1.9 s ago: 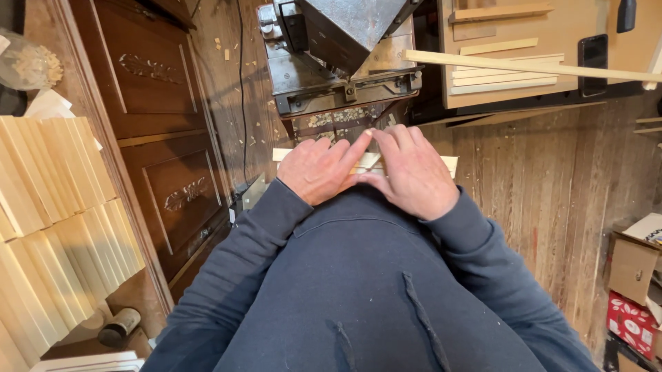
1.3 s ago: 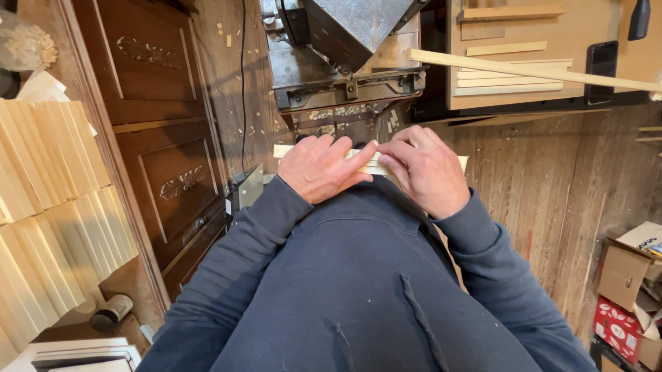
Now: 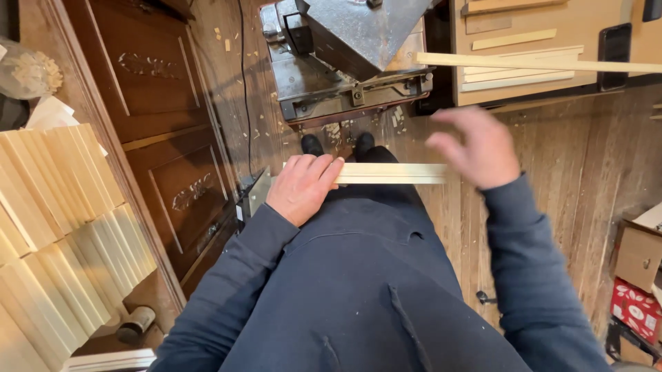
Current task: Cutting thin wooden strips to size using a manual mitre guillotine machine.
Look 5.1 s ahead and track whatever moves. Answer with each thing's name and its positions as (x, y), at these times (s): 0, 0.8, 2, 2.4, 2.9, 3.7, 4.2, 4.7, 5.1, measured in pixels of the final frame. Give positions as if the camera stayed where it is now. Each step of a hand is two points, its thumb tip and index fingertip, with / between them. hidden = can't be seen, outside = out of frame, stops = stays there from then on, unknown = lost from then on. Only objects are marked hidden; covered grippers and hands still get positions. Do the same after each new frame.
short mitred wooden strip: (364, 169) (418, 133) (449, 68) (440, 72) (443, 71) (454, 73) (459, 68) (449, 60) (454, 54)
short mitred wooden strip: (364, 180) (421, 143) (450, 73) (441, 76) (444, 75) (456, 77) (460, 72) (449, 62) (455, 56)
long wooden strip: (540, 63) (568, 26) (561, 39) stops
left hand: (333, 182)/(339, 156) (387, 163)/(384, 132) (434, 83)/(419, 65) (438, 91)/(403, 65) (434, 89)/(404, 68) (435, 107)/(422, 97) (444, 95)/(416, 91) (390, 81)/(387, 74) (394, 76)/(399, 69)
right hand: (431, 138)/(440, 112) (503, 19)/(506, 6) (472, 68)/(467, 62) (463, 78)/(459, 69) (463, 79)/(460, 70) (454, 79)/(455, 67) (469, 74)/(469, 54) (503, 65)/(513, 54) (497, 52)/(500, 43)

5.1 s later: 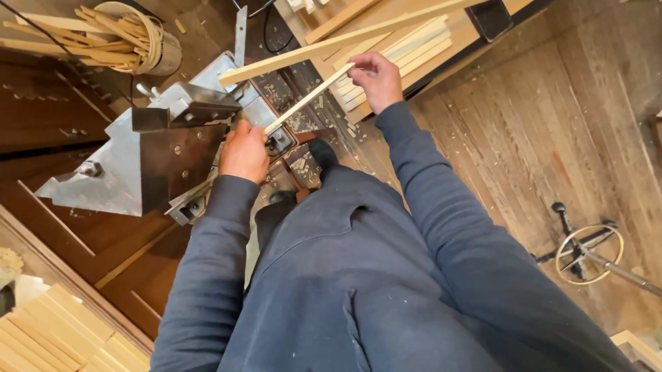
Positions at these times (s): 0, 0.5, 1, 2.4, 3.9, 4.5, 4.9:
short mitred wooden strip: (307, 98) (310, 99) (314, 98) (312, 98) (312, 101) (282, 124) (290, 123)
short mitred wooden strip: (309, 100) (312, 101) (316, 100) (314, 100) (313, 103) (284, 126) (292, 125)
left hand: (260, 149)/(262, 140) (257, 144)/(267, 130) (259, 142)/(270, 128) (259, 138)/(267, 128) (261, 137)/(269, 130) (270, 138)/(270, 141) (292, 138)/(289, 138)
right hand: (352, 72)/(352, 61) (354, 72)/(350, 64) (358, 70)/(355, 60) (359, 58)/(353, 56) (340, 53)/(338, 48) (281, 116)/(308, 108) (285, 121)/(304, 118)

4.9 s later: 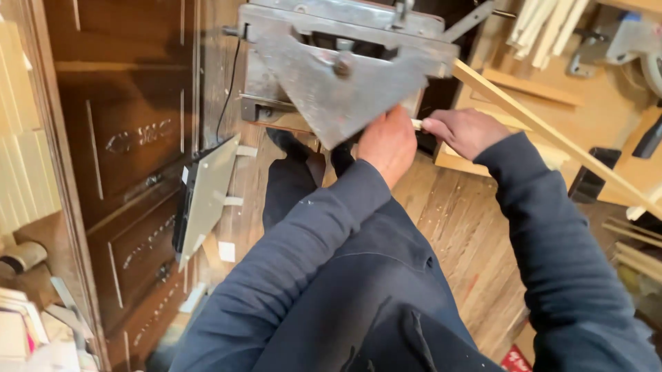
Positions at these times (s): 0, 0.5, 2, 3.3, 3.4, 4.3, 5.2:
left hand: (402, 134)/(398, 129) (398, 141)/(395, 130) (393, 139)/(391, 119) (383, 132)/(383, 124) (384, 132)/(382, 126) (383, 137)/(380, 132) (381, 132)/(380, 125)

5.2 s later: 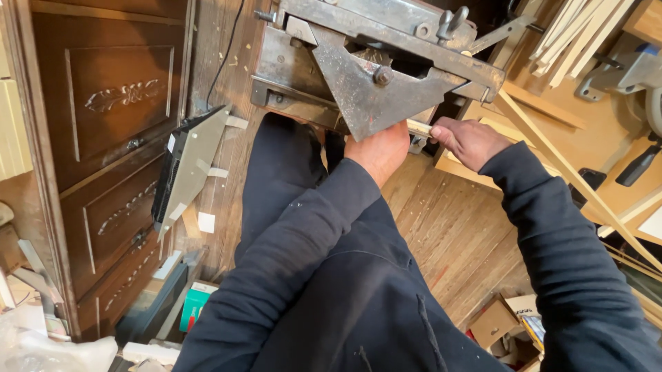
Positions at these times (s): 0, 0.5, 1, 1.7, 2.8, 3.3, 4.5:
left hand: (395, 130)/(394, 123) (397, 127)/(396, 123) (390, 129)/(388, 117) (388, 136)/(389, 132) stops

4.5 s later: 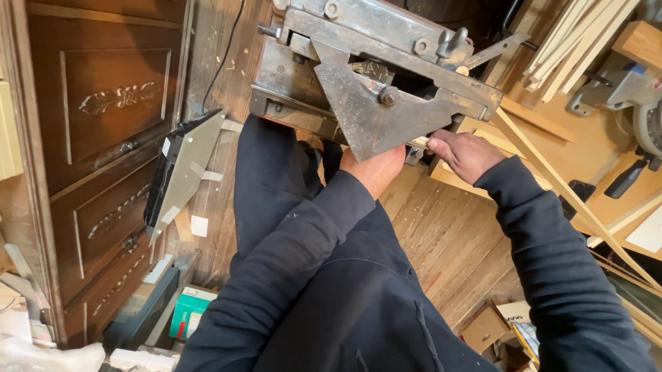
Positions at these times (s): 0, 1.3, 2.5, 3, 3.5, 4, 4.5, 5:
short mitred wooden strip: (420, 142) (421, 142) (418, 141) (418, 142) (414, 148) (437, 150) (465, 227) (459, 217)
short mitred wooden strip: (420, 145) (421, 145) (418, 145) (418, 146) (414, 151) (437, 154) (477, 230) (471, 226)
left hand: (390, 148)/(391, 144) (389, 149)/(390, 146) (392, 146)/(391, 140) (390, 147)/(390, 140) (392, 144)/(393, 136) (396, 141)/(395, 130) (402, 151)/(400, 150) (430, 212)/(438, 207)
right hand: (431, 142)/(431, 144) (430, 143)/(434, 148) (430, 144)/(435, 149) (429, 144)/(433, 148) (430, 145)/(433, 149) (464, 161)/(467, 168) (487, 226)/(458, 246) (471, 234)/(431, 236)

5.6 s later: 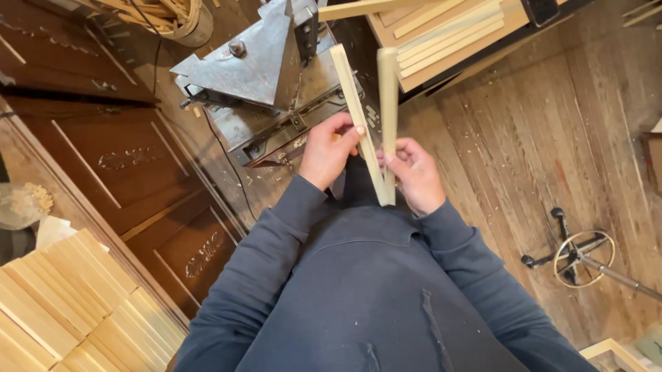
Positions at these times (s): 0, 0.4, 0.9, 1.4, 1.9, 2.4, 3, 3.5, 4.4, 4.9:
short mitred wooden strip: (359, 124) (345, 120) (354, 112) (368, 124) (372, 132) (376, 131) (355, 167) (327, 175) (346, 122) (315, 170)
short mitred wooden strip: (389, 126) (417, 120) (427, 88) (445, 57) (446, 59) (446, 59) (446, 59) (446, 59) hidden hidden
long wooden strip: (372, 5) (372, 5) (372, 5) (372, 5) (372, 5) outside (458, 36) (387, 83) (391, 6) (396, 7)
left hand: (362, 130)/(362, 126) (346, 131)/(346, 122) (350, 137)/(347, 123) (371, 142)/(361, 129) (379, 140)/(366, 139) (388, 139)/(372, 138) (364, 173)/(351, 175) (333, 163)/(330, 147) (344, 111)/(338, 106) (342, 102)/(333, 94)
right hand: (388, 154)/(383, 147) (402, 136)/(400, 124) (418, 95)/(417, 89) (434, 60)/(432, 63) (425, 6)/outside (428, 35)/(429, 32) (430, 79)/(428, 69) (393, 120)/(387, 115) (379, 76)/(381, 75) (362, 85)/(367, 89)

